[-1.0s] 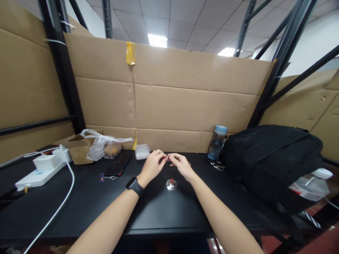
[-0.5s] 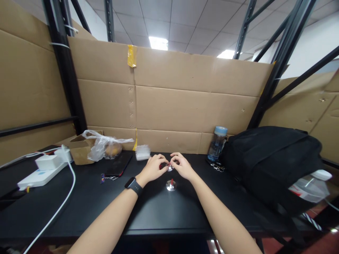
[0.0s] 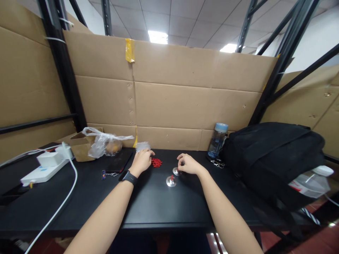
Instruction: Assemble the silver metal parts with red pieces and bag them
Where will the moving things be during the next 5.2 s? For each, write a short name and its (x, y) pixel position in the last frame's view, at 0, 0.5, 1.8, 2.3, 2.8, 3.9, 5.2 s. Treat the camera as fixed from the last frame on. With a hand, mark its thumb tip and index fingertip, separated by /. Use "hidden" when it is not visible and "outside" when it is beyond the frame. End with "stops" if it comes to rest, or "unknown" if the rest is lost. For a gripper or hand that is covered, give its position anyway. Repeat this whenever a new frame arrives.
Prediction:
silver metal disc with red stem: (176, 171) (179, 172) (180, 172) (185, 172) (177, 151) (179, 155) (178, 167)
silver metal disc with red stem: (171, 181) (171, 181) (170, 180) (169, 165) (165, 154) hidden hidden
left hand: (150, 157)/(154, 156) (143, 152)/(144, 148) (172, 176)/(173, 179) (169, 162)/(168, 166) (164, 154)/(164, 156) (169, 167)/(172, 167) (171, 173)/(176, 172)
right hand: (179, 168)/(179, 169) (180, 164)/(179, 164) (182, 172)/(180, 171) (187, 169)/(186, 170) (179, 150)/(179, 152) (178, 154)/(177, 149) (177, 174)/(179, 170)

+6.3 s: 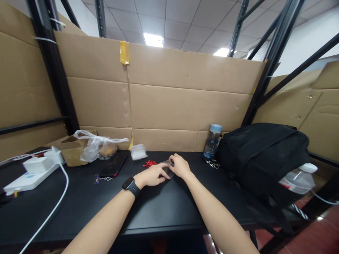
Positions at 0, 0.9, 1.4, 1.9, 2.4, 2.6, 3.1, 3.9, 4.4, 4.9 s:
small clear plastic bag: (168, 170) (168, 168) (167, 164) (169, 170) (169, 172) (167, 169) (166, 160) (164, 150) (150, 151) (150, 151)
left hand: (164, 180)/(171, 180) (164, 168)/(164, 168) (161, 165)/(161, 168) (164, 169)/(160, 174) (164, 169)/(167, 173) (165, 171)/(167, 169) (162, 160)/(162, 162) (143, 154)/(146, 154) (143, 167)/(144, 166) (151, 162)/(154, 160)
right hand: (169, 166)/(170, 163) (172, 168)/(170, 166) (174, 166)/(174, 168) (174, 171)/(169, 166) (171, 176)/(169, 172) (173, 168)/(169, 169) (171, 163)/(170, 157) (167, 152)/(168, 152) (155, 151)/(159, 150) (180, 167)/(178, 158)

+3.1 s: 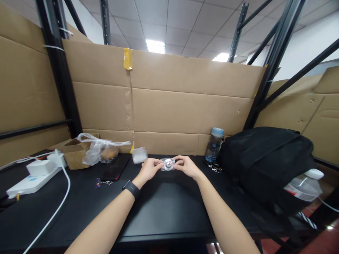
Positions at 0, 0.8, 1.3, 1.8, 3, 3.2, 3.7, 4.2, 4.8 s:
small clear plastic bag: (168, 164) (167, 154) (152, 155) stops
silver metal disc: hidden hidden hidden (182, 166) (174, 160) (169, 160) (165, 163) stops
left hand: (164, 164)/(164, 166) (145, 158)/(147, 158) (145, 170)/(145, 170) (153, 166)/(156, 164) (163, 161)/(165, 161) stops
right hand: (173, 167)/(172, 161) (169, 156)/(170, 155) (156, 155)/(160, 153) (181, 171)/(180, 162) (174, 163)/(174, 157) (169, 165)/(170, 158) (167, 164)/(168, 164) stops

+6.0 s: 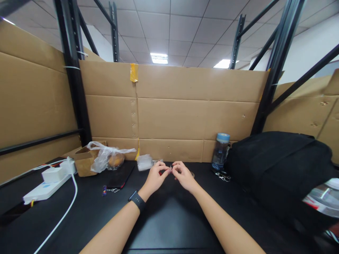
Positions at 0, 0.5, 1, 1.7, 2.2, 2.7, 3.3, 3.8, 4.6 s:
silver metal disc: (171, 169) (170, 171) (168, 169) (175, 192) stops
silver metal disc: hidden hidden hidden hidden (189, 174) (189, 175) (190, 175) (177, 167) (170, 169)
small red piece: hidden hidden (172, 169) (176, 190) stops
small red piece: hidden hidden hidden hidden hidden hidden (168, 176) (168, 170) (170, 169)
left hand: (169, 170)/(171, 171) (172, 178)/(173, 166) (171, 176)/(170, 165) (157, 180)/(159, 178) (160, 180)/(161, 183) (163, 184)/(163, 184) (169, 176)/(168, 177) (169, 170)/(169, 171) (169, 169)/(170, 170)
right hand: (172, 170)/(173, 175) (171, 170)/(172, 175) (174, 169)/(175, 172) (181, 180)/(180, 179) (191, 179)/(186, 172) (192, 180)/(187, 172) (194, 180)/(188, 171) (178, 174)/(176, 163) (171, 177)/(172, 166)

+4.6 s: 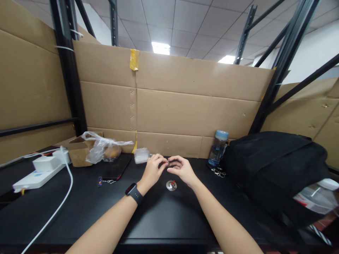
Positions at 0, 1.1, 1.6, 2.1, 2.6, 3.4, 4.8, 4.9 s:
silver metal disc: (171, 186) (171, 186) (171, 186) (170, 185) (178, 157) (168, 167) (182, 161) (182, 162)
silver metal disc: (168, 163) (169, 164) (168, 171) (166, 168) (164, 162) (166, 167) hidden hidden
small red piece: (173, 183) (173, 183) (173, 183) (172, 183) (180, 158) hidden hidden hidden
small red piece: (167, 163) (169, 164) (171, 171) (164, 167) (161, 162) (164, 166) hidden hidden
left hand: (167, 163)/(167, 164) (167, 162)/(169, 164) (171, 172)/(172, 170) (164, 166)/(165, 168) (161, 162)/(162, 163) (165, 165)/(166, 167) (176, 185)/(175, 186) (175, 187)/(177, 186)
right hand: (169, 171)/(170, 161) (170, 166)/(170, 168) (172, 169)/(172, 171) (173, 185)/(173, 184) (179, 158)/(180, 159) (168, 171)/(168, 162) (181, 167)/(180, 158) (181, 168)/(180, 160)

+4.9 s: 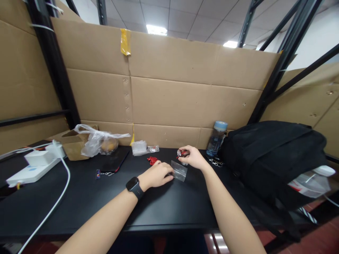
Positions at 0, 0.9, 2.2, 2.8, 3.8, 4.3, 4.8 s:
silver metal disc: (181, 153) (185, 170) hidden hidden hidden hidden hidden
small clear plastic bag: (179, 171) (172, 167) (173, 167) (173, 168) (172, 166) (172, 168) (170, 168)
left hand: (174, 177)/(175, 177) (173, 182)/(179, 178) (170, 185)/(178, 179) (165, 170)/(169, 164) (168, 173)/(169, 167) (167, 164)/(168, 160) (163, 160)/(163, 157)
right hand: (179, 159)/(179, 151) (186, 178)/(186, 172) (173, 170)/(173, 161) (180, 168)/(176, 162) (177, 172)/(172, 165) (176, 163)/(174, 159) (175, 174)/(173, 167)

